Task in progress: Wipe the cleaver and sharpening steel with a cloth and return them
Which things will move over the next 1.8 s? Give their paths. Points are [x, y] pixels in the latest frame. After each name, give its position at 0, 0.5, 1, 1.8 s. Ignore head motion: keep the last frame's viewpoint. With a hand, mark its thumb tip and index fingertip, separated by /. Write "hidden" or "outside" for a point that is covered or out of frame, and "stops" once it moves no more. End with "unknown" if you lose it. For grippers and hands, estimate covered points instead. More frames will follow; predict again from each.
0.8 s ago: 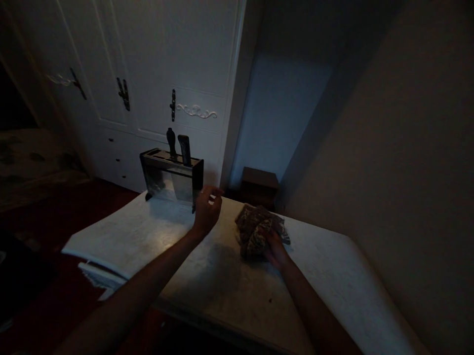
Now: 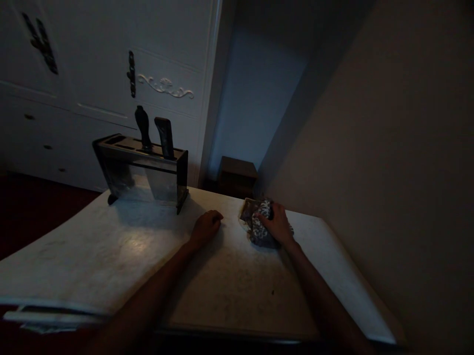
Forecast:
dark patterned cloth: [261, 223] [268, 231] [320, 261] hidden
right hand: [257, 213]/[266, 207] [254, 224]/[261, 211] [307, 248]/[308, 233] unknown

